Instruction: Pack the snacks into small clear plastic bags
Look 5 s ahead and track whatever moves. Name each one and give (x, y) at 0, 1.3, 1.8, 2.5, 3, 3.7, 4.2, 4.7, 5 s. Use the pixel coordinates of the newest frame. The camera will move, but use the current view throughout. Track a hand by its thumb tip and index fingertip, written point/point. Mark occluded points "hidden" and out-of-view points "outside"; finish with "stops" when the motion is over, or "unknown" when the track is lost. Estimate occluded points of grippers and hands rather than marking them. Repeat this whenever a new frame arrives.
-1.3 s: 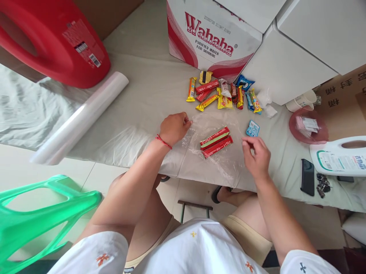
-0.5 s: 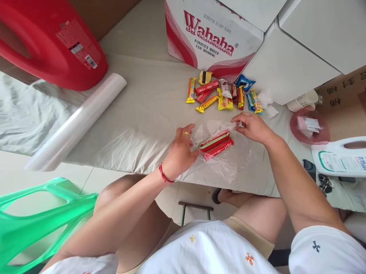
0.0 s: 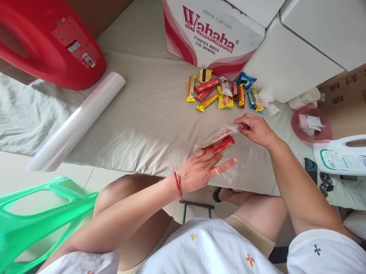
left hand: (211, 166)/(234, 160) (198, 151)/(201, 145) (200, 163)/(206, 164) (216, 162)/(216, 162) (213, 150)/(214, 155) (211, 160)/(210, 164) (212, 158)/(212, 161) (187, 149)/(189, 133) (190, 144)/(189, 148)
right hand: (238, 129)/(233, 127) (249, 136)/(248, 138) (249, 140)/(247, 143) (250, 141)/(245, 143) (250, 138)/(246, 140) (244, 150)/(242, 145) (226, 148)/(221, 139) (222, 151)/(212, 145) (223, 151)/(213, 146)

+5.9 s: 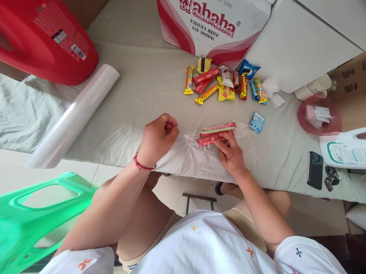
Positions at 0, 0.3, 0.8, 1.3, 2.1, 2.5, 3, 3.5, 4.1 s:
clear plastic film sheet: (217, 145) (221, 143) (224, 146) (214, 136) (207, 134) (215, 135) (219, 134) (222, 134) (219, 135)
left hand: (181, 133)/(181, 132) (214, 142)/(218, 142) (208, 143)/(211, 145) (205, 134)/(210, 137) (182, 121)/(173, 130) (215, 140)/(228, 133) (211, 141)/(222, 134) stops
right hand: (220, 148)/(210, 139) (221, 155)/(213, 145) (234, 160)/(228, 160) (220, 125)/(216, 126) (219, 125)/(217, 127) (221, 127)/(217, 127) (243, 133)/(242, 125) (244, 131)/(244, 131) (237, 132)/(242, 135)

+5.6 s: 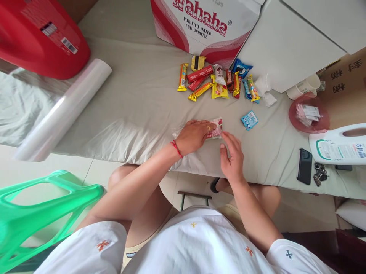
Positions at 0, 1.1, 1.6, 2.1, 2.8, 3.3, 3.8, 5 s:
clear plastic film sheet: (208, 129) (199, 131) (200, 131) (198, 133) (199, 132) (200, 132) (199, 132) (203, 128)
left hand: (208, 133)/(218, 129) (177, 136)/(171, 139) (174, 141)/(170, 144) (169, 147)/(164, 149) (182, 138)/(171, 146) (169, 123)/(164, 124) (179, 135)/(173, 139) (194, 128)/(196, 127)
right hand: (220, 146)/(218, 132) (200, 138)/(201, 124) (201, 139)/(202, 124) (200, 139)/(201, 125) (200, 139)/(201, 125) (200, 139)/(201, 125) (199, 141)/(201, 125) (202, 141)/(195, 130)

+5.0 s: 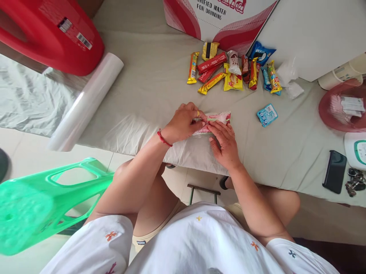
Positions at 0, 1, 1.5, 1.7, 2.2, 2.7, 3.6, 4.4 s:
bundle of red and green snack bars: (213, 123) (210, 122) (209, 122) (213, 121) (212, 122) (214, 123) (212, 121) (206, 133)
clear plastic film sheet: (213, 123) (210, 122) (209, 122) (213, 121) (212, 122) (214, 123) (212, 121) (206, 133)
left hand: (204, 123)/(206, 122) (208, 134)/(208, 108) (199, 128)/(208, 115) (200, 127)/(208, 115) (201, 130)/(209, 116) (205, 126)/(210, 114) (205, 127)/(211, 113) (202, 101)/(216, 93)
right hand: (211, 138)/(204, 125) (217, 126)/(211, 114) (217, 127)/(213, 111) (242, 119)/(243, 105) (216, 120)/(211, 119) (229, 136)/(223, 123) (212, 131)/(212, 111) (216, 124)/(198, 136)

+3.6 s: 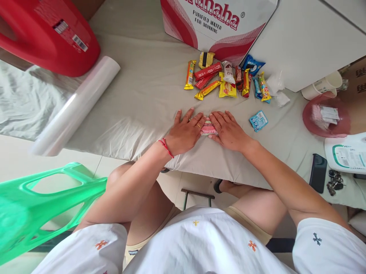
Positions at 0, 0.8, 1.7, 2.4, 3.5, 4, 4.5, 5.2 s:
bundle of red and green snack bars: (208, 126) (204, 138) (212, 141) (211, 144) (330, 115) stops
clear plastic film sheet: (208, 126) (204, 138) (212, 141) (211, 144) (330, 115) stops
small crumpled clear plastic bag: (281, 99) (281, 99) (281, 99) (281, 99) (281, 99) (282, 103) (283, 108) (228, 122)
left hand: (201, 131)/(207, 118) (201, 108)/(213, 101) (224, 125)/(223, 107) (218, 136)/(222, 127) (208, 108)/(210, 111) (200, 119)/(202, 113) (206, 122)/(209, 119) (224, 130)/(224, 133)
right hand: (208, 136)/(208, 117) (213, 129)/(196, 141) (215, 145)/(214, 146) (216, 154)/(208, 155) (251, 154)/(248, 156) unknown

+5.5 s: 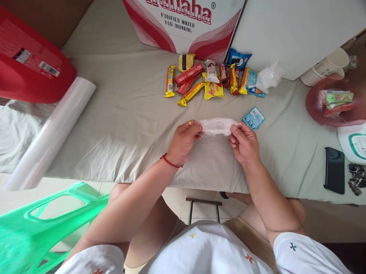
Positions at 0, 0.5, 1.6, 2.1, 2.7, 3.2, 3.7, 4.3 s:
small crumpled clear plastic bag: (218, 126) (217, 126) (214, 119) (219, 129) (211, 133) (221, 138) (207, 131) (198, 137)
left hand: (202, 128)/(201, 131) (219, 135)/(208, 116) (205, 124)/(203, 129) (226, 146)/(230, 145) (204, 115)/(199, 126) (223, 136)/(212, 122) (180, 104)/(182, 116) (184, 101)/(185, 116)
right hand: (231, 126)/(233, 131) (231, 125)/(234, 132) (237, 123)/(237, 128) (226, 129)/(224, 131) (234, 126)/(231, 127) (238, 124)/(232, 126) (240, 121)/(237, 126) (226, 150)/(234, 139)

